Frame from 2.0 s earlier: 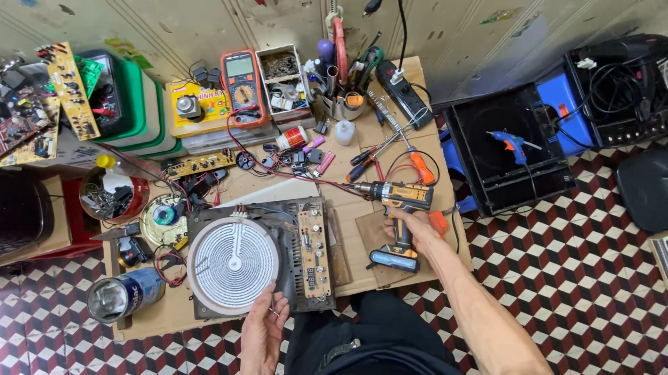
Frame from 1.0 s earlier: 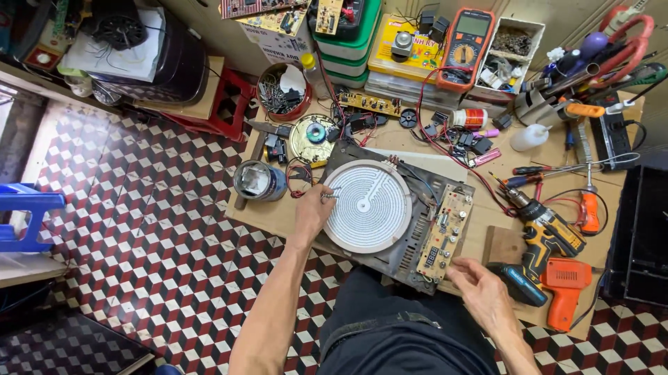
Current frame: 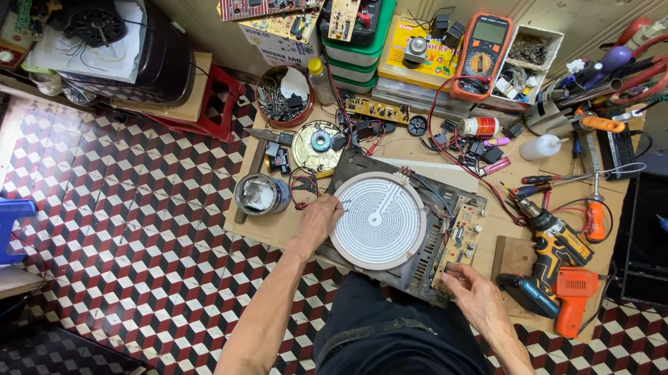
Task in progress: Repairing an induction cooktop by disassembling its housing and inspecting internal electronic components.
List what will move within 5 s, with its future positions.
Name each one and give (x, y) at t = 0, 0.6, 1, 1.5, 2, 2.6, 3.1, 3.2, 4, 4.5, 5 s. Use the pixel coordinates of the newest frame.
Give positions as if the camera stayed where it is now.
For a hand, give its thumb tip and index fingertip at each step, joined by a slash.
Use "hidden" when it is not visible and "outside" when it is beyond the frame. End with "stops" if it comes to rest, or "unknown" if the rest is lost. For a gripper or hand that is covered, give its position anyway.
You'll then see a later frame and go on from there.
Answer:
control circuit board with digit display: (459, 245) (459, 244) (461, 244) (501, 252) (501, 252) (495, 247) (496, 243) (500, 246) (524, 257) (532, 249) (541, 230)
bunch of small metal screws: (343, 206) (345, 202) (348, 204) (440, 259) (469, 244) (499, 227) stops
left hand: (341, 213)/(337, 209) (343, 206)/(339, 200) (348, 208)/(342, 199) (458, 257)/(463, 248) (458, 268)/(463, 233) (432, 256)/(437, 246) (434, 265)/(447, 255) (439, 267)/(450, 257) (461, 287)/(470, 272) (489, 235)/(494, 227) (499, 228)/(488, 222)
right hand: (446, 278)/(451, 269) (446, 278)/(451, 270) (446, 275)/(444, 269) (454, 248)/(443, 244) (504, 236)/(497, 237) (467, 251)/(491, 252) (453, 247)/(487, 246) (459, 249)/(489, 251) (507, 246)/(522, 248) (505, 248)/(522, 245) (501, 242)/(536, 240)

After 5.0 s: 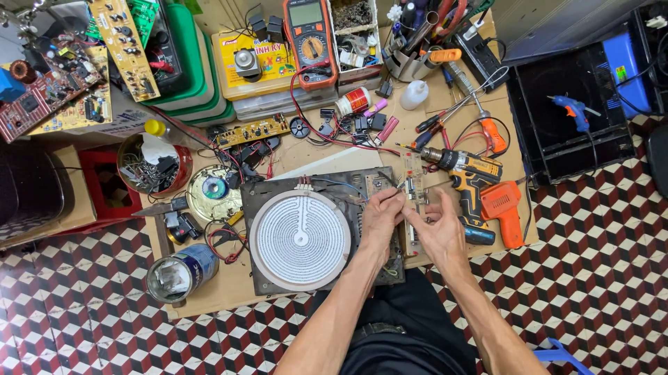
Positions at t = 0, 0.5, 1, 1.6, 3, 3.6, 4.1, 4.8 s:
control circuit board with digit display: (412, 204) (377, 209) (336, 204) (346, 208) (384, 202) (405, 201) stops
left hand: (403, 196)/(396, 192) (353, 204)/(350, 199) (323, 205)/(331, 193) (327, 216)/(337, 200) (372, 173)/(362, 158) (385, 180)/(373, 161) (384, 179)/(374, 161) (378, 181)/(362, 160)
right hand: (406, 212)/(439, 191) (383, 214)/(383, 203) (369, 233)/(365, 219) (372, 211)/(364, 205) (396, 202)/(393, 199) (414, 197)/(412, 196) stops

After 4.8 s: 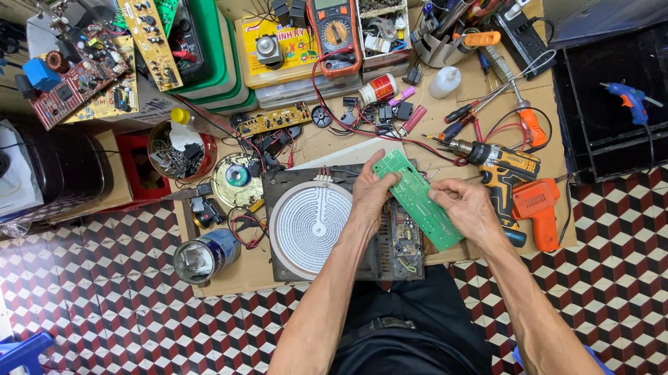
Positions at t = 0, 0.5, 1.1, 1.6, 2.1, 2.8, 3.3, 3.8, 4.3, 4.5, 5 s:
control circuit board with digit display: (419, 199) (414, 198) (412, 196) (415, 196) (415, 197) (417, 189) (438, 189) (448, 198) stops
left hand: (398, 176)/(383, 153) (396, 172)/(381, 150) (400, 172)/(380, 148) (400, 174)/(383, 147) (405, 176)/(390, 150) (412, 179)/(396, 155) (402, 164)/(406, 151) (415, 165)/(417, 152) (420, 168)/(413, 152) (420, 172)/(412, 154) (426, 184)/(412, 150)
right hand: (431, 195)/(430, 190) (428, 194)/(426, 189) (427, 194)/(426, 188) (429, 194)/(427, 189) (421, 193)/(429, 169) (411, 204)/(419, 170) (436, 185)/(434, 165) (469, 176)/(444, 173) (464, 175)/(433, 173) (463, 176)/(437, 173) (460, 178)/(442, 169)

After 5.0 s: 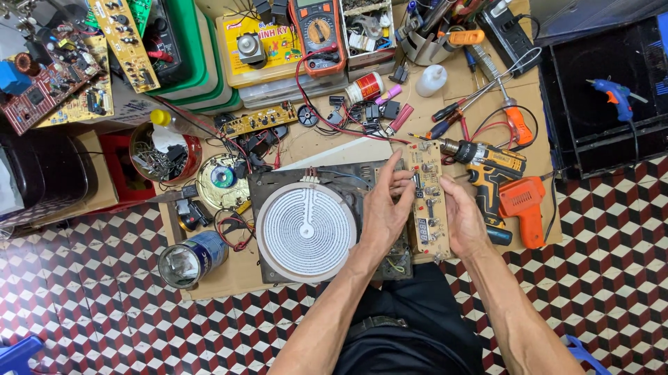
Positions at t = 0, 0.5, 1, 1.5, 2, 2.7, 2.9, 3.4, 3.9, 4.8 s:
control circuit board with digit display: (429, 199) (434, 192) (457, 187) (458, 186) (467, 152) (453, 147) (452, 150) (452, 153) (451, 159) (452, 159)
left hand: (411, 185)/(397, 151) (390, 180)/(374, 150) (380, 253)/(374, 233) (372, 264)/(370, 248) (398, 270)/(386, 259) (400, 268)/(380, 255) (400, 272)/(380, 258) (405, 273)/(397, 263) (403, 263)/(382, 259) (386, 262)/(382, 257)
right hand: (446, 180)/(428, 170) (451, 170)/(423, 167) (461, 164)/(446, 162) (443, 184)/(443, 169) (454, 160)/(450, 140) (446, 158)/(443, 142) (446, 159)/(441, 143) (451, 169)/(451, 144) (471, 183)/(472, 155) (453, 234)/(446, 205)

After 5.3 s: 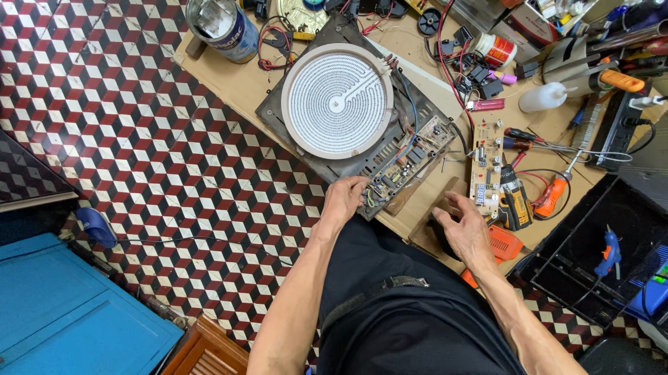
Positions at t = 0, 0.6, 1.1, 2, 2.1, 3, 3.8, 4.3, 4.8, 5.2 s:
left hand: (363, 184)/(368, 181) (371, 181)/(371, 173) (384, 165)/(382, 163) (400, 163)/(395, 162) (404, 161)/(396, 162) (402, 149)/(393, 147) (387, 145)/(383, 145) (394, 143)/(389, 138) (417, 114)/(431, 112) (403, 122)/(412, 119)
right hand: (437, 211)/(447, 192) (439, 211)/(450, 192) (446, 208)/(455, 193) (455, 203)/(463, 190) (455, 202)/(463, 189) (451, 195)/(459, 184) (442, 168)/(445, 159) (421, 175)/(422, 172) (398, 198)/(401, 195) (397, 206)/(401, 201)

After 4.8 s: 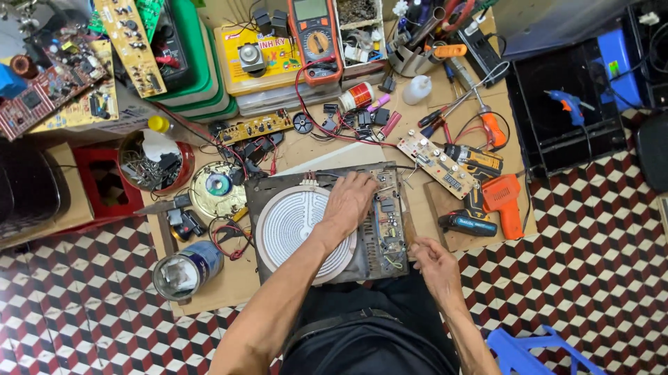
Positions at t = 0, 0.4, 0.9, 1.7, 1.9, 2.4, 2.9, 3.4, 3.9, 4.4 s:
left hand: (365, 194)/(372, 183) (362, 204)/(365, 195) (302, 213)/(300, 196) (372, 191)/(375, 183) (360, 194)/(359, 186) (236, 249)/(242, 242) (253, 243)/(258, 242) (251, 239)/(257, 240) (228, 275)/(229, 275) (285, 258)/(280, 251)
right hand: (414, 249)/(412, 242) (419, 254)/(417, 244) (411, 187)/(412, 179) (426, 198)/(423, 195) (431, 216)/(429, 213) (418, 218)/(413, 220) (407, 220)/(400, 221) (469, 213)/(482, 205) (448, 191)/(469, 160) (433, 205)/(454, 189)

